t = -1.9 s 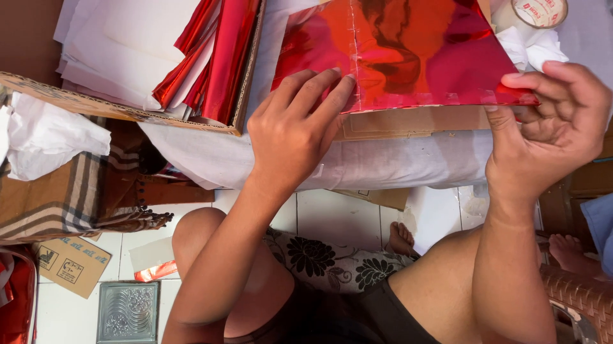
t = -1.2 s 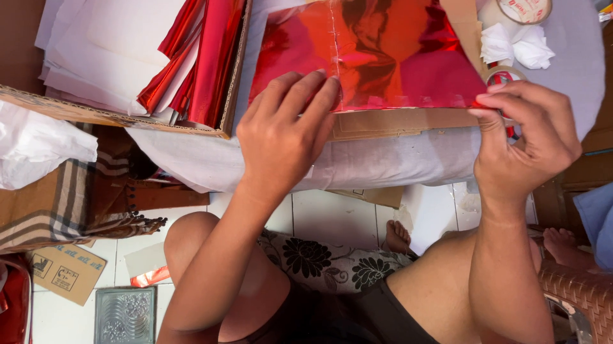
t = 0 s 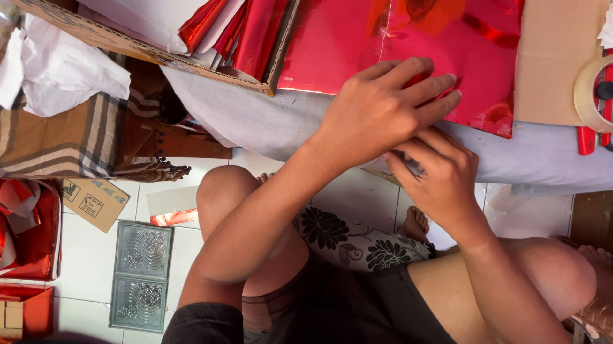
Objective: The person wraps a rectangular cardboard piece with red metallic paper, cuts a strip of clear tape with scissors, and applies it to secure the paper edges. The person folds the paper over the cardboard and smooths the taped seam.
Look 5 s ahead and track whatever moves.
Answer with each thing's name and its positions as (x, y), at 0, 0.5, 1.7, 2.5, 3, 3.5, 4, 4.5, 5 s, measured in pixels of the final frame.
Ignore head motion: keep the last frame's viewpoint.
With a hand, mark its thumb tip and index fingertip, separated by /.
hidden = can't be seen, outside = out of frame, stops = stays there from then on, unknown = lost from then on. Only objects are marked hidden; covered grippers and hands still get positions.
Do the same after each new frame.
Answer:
cardboard wrapped in red metallic paper: (402, 48) (408, 33) (405, 41) (405, 41) (408, 40) (410, 36) (417, 38) (447, 1) (467, 32)
left hand: (432, 98)/(451, 94) (446, 96)/(465, 97) (442, 113)/(471, 112) (451, 114)/(473, 114) (443, 106)/(474, 112) (447, 99)/(473, 93) (400, 81)/(417, 57) (394, 37)/(420, 32) (413, 42)/(445, 19)
right hand: (392, 144)/(394, 151) (492, 159)/(497, 153) (499, 123)/(508, 122) (482, 125)/(490, 116) (479, 110)/(502, 84) (486, 116)/(497, 95) (434, 144)/(429, 132) (530, 107)/(593, 107) (605, 85)/(586, 88)

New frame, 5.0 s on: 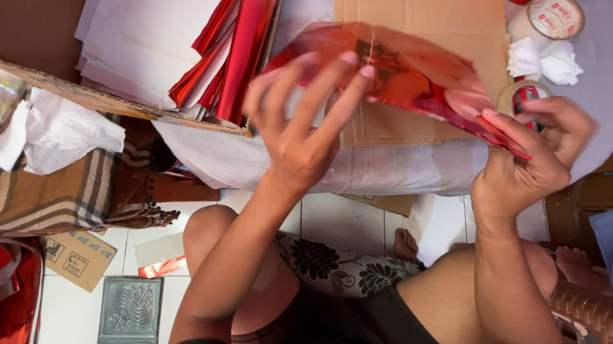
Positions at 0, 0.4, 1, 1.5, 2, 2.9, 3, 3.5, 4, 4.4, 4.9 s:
cardboard wrapped in red metallic paper: (393, 76) (407, 81) (443, 45) (425, 64) (409, 40) (408, 43) (408, 43) (387, 61) (400, 58) (371, 54) (382, 66)
left hand: (348, 88)/(369, 71) (411, 136)/(400, 103) (342, 78)/(343, 56) (340, 80)/(350, 90) (348, 85)/(358, 79) (351, 91)/(350, 83) (350, 91)/(356, 89) (338, 98)/(353, 97) (352, 100)/(353, 99) (332, 83)/(332, 85) (342, 98)/(342, 104)
right hand: (507, 105)/(491, 108) (528, 137)/(517, 120) (549, 106)/(609, 72) (564, 92)/(564, 82) (491, 109)/(482, 114) (488, 106)/(478, 86) (488, 105)/(476, 87) (468, 116)/(473, 124) (455, 115)/(443, 116) (386, 156)/(381, 142) (331, 172)/(333, 163)

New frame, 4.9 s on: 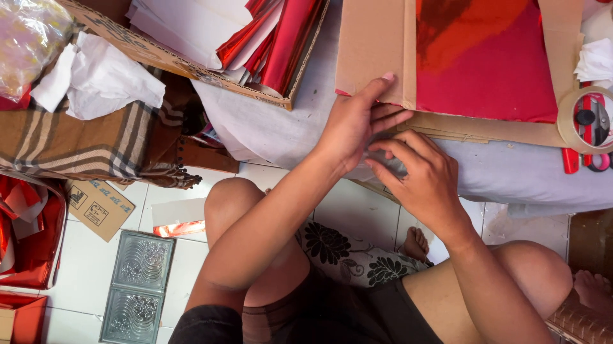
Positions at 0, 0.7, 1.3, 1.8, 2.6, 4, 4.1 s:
cardboard wrapped in red metallic paper: (445, 53) (444, 52) (439, 45) (453, 40) (479, 47) (470, 173) (469, 177)
left hand: (396, 81)/(391, 89) (393, 81)/(388, 82) (397, 84)/(402, 84) (404, 80)/(374, 98) (433, 110)/(432, 90) (473, 143)/(454, 127) (470, 156)/(472, 142)
right hand: (368, 158)/(372, 149) (373, 155)/(375, 151) (514, 138)/(520, 133) (534, 128)/(586, 124) (560, 124)/outside (511, 144)/outside (503, 154)/(549, 116)

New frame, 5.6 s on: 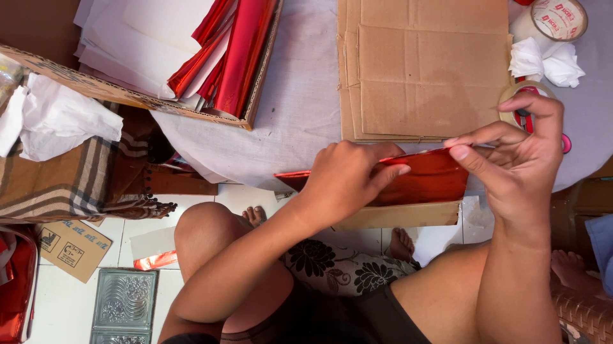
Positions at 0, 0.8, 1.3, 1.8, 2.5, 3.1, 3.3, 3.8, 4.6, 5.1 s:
cardboard wrapped in red metallic paper: (402, 183) (412, 179) (416, 179) (422, 178) (419, 182) (424, 180) (444, 159) (431, 157) (418, 163) (417, 174)
left hand: (405, 168)/(395, 159) (400, 157)/(407, 146) (401, 154)/(408, 142) (403, 159)/(422, 141) (411, 160)/(407, 139) (403, 175)/(395, 164) (377, 152)/(363, 145) (372, 139)/(372, 142) (371, 125)/(366, 124) (393, 146)/(361, 121)
right hand: (453, 146)/(506, 114) (432, 171)/(479, 128) (454, 171)/(503, 127) (454, 159)/(509, 142) (430, 153)/(464, 132) (470, 148)/(554, 98) (561, 122)/(576, 110) (549, 122)/(561, 121) (515, 129)/(610, 101) (482, 138)/(580, 107)

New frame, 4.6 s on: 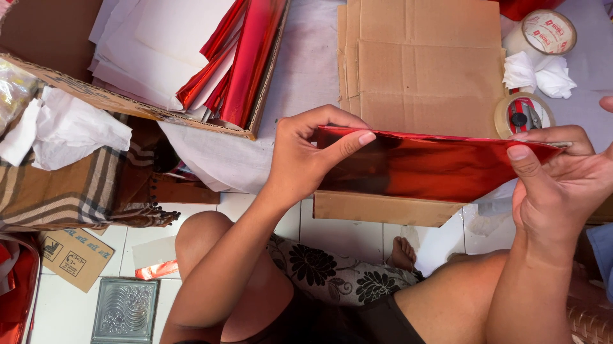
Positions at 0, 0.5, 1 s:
cardboard wrapped in red metallic paper: (417, 172) (416, 182) (390, 188)
left hand: (371, 136)/(367, 134) (393, 155)/(362, 132) (410, 185)/(399, 179)
right hand: (510, 139)/(599, 112) (478, 147)/(569, 118) (419, 183)/(472, 135)

